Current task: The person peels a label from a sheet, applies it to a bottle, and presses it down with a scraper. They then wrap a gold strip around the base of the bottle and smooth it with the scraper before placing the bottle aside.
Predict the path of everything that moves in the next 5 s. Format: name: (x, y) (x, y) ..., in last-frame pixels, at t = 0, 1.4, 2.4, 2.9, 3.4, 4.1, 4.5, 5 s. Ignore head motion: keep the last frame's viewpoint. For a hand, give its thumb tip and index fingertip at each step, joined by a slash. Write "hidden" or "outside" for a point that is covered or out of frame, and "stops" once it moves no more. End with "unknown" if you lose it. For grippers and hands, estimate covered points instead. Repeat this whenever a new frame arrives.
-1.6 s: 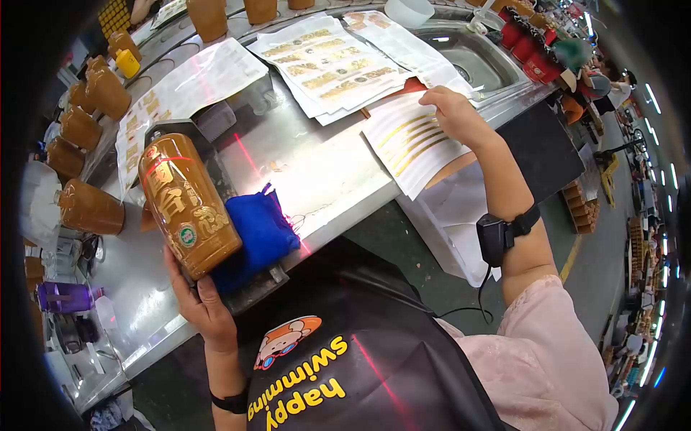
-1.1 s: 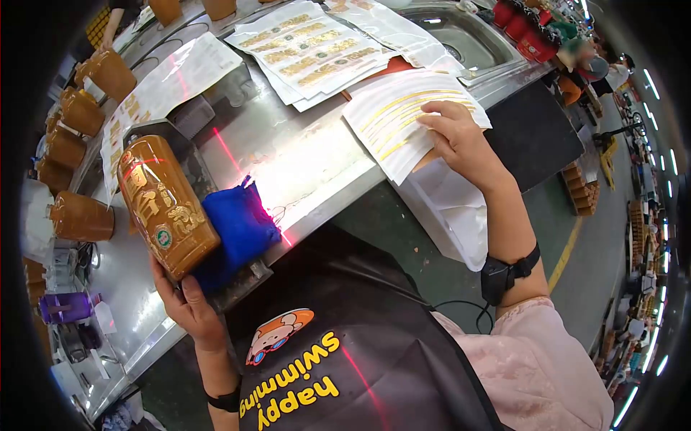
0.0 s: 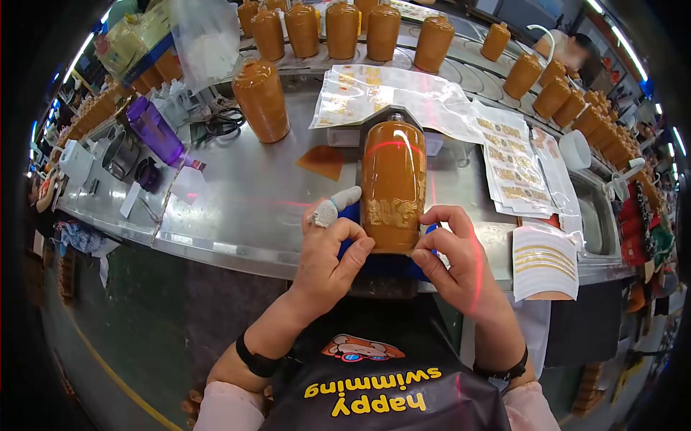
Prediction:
thin gold strip: (392, 252) (388, 245) (385, 243) (406, 246) (413, 245) (432, 247) (417, 247) (425, 246)
dark green scraper: hidden hidden (435, 248) (450, 248) (460, 245) hidden hidden (459, 250)
left hand: (369, 243)/(361, 241) (365, 233)/(354, 209) (355, 262)/(351, 255) (370, 271)/(380, 270) (367, 271)/(379, 269) (369, 264)/(379, 268) (370, 267)/(382, 270) (378, 273)/(394, 272)
right hand: (414, 257)/(422, 252) (414, 248)/(421, 245) (406, 249)/(419, 246) (424, 266)/(434, 253) (432, 268)/(433, 248) (489, 247)/(489, 231) (425, 260)/(430, 247) (436, 256)/(437, 256)

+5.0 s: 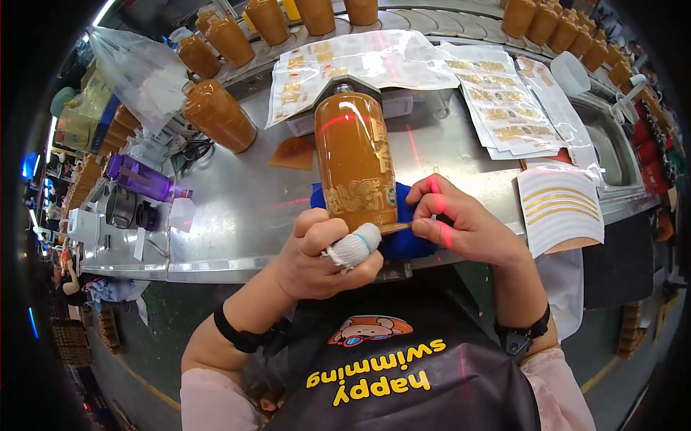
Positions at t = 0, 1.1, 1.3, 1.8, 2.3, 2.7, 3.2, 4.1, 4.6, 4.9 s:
thin gold strip: (392, 228) (401, 227) (395, 228) (404, 228) (412, 221) (409, 211) (407, 225) (419, 227) (414, 218) (422, 232)
dark green scraper: (444, 220) hidden hidden hidden hidden (462, 177) hidden hidden hidden hidden
left hand: (358, 263)/(371, 261) (366, 256)/(376, 255) (354, 257)/(361, 258) (359, 258)/(371, 253) (374, 232)/(371, 199) (376, 245)/(381, 228) (384, 237)/(389, 226) (390, 231)/(392, 222) stops
right hand: (417, 232)/(420, 230) (424, 232)/(434, 233) (424, 231)/(434, 232) (439, 229)/(442, 218) (433, 238)/(426, 206) (433, 196)/(441, 191) (426, 230)/(415, 212) (461, 223)/(448, 199) (437, 218)/(445, 206) (456, 244)/(460, 232)

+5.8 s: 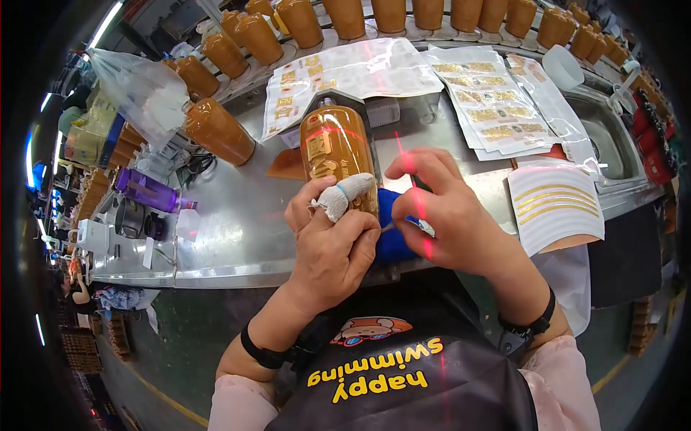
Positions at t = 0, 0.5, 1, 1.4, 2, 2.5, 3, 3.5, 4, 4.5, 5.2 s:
thin gold strip: (394, 224) (398, 228) (371, 236) (359, 236) (375, 232) (372, 233) (387, 230) (374, 232) (386, 231) (380, 231) (389, 230)
left hand: (374, 232)/(371, 226) (372, 232)/(371, 228) (335, 235)/(335, 219) (321, 261)/(323, 258) (361, 237)/(357, 211) (342, 265)/(347, 264) (362, 255)/(369, 248) (339, 258)/(342, 263) (351, 262)/(362, 260) (346, 261)/(354, 261) (358, 256)/(376, 255)
right hand: (405, 221)/(405, 213) (427, 236)/(428, 222) (397, 245)/(396, 234) (396, 236)/(397, 234) (397, 243)/(404, 236) (401, 231)/(408, 234) (398, 236)/(409, 235) (403, 233)/(416, 234) (405, 236)/(422, 236) (404, 235)/(420, 234) (401, 234)/(415, 233)

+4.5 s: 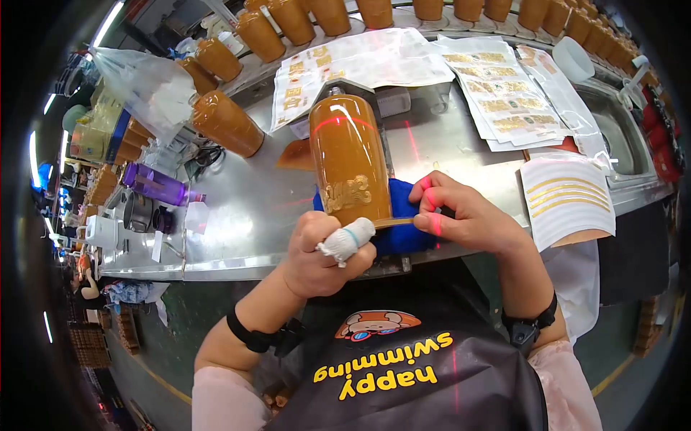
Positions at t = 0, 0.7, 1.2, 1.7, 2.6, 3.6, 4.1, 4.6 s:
thin gold strip: (392, 222) (401, 220) (391, 222) (394, 221) (365, 229) (360, 229) (358, 230) (368, 227)
left hand: (357, 252)/(366, 253) (369, 247)/(388, 246) (354, 253)/(367, 252) (366, 254)/(379, 250) (357, 236)/(341, 207) (364, 234)/(340, 190) (363, 235)/(344, 190) (356, 239)/(366, 222)
right hand: (416, 226)/(432, 225) (413, 225)/(427, 224) (413, 225)/(420, 220) (407, 226)/(416, 222) (396, 236)/(408, 225) (407, 241)/(407, 227) (398, 237)/(402, 223) (405, 233)/(409, 223)

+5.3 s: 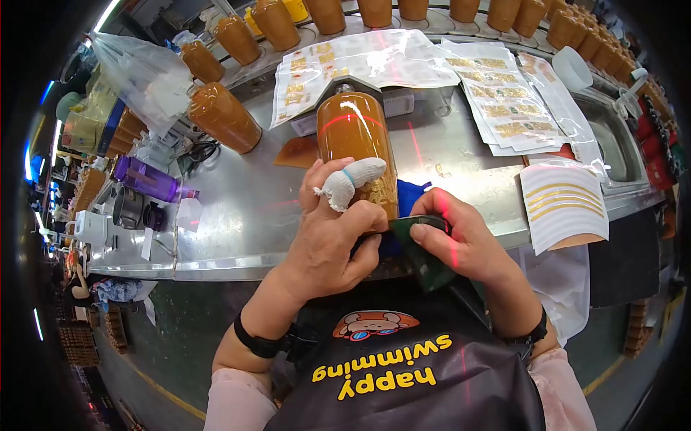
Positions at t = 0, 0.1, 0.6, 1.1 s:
dark green scraper: (423, 250) (423, 250) (407, 245) (416, 201)
left hand: (369, 239)/(377, 226) (367, 239)/(374, 224) (364, 232)/(352, 189) (372, 229)/(332, 170)
right hand: (413, 233)/(416, 221) (412, 234)/(415, 222) (397, 235)/(393, 220) (418, 227)/(401, 219)

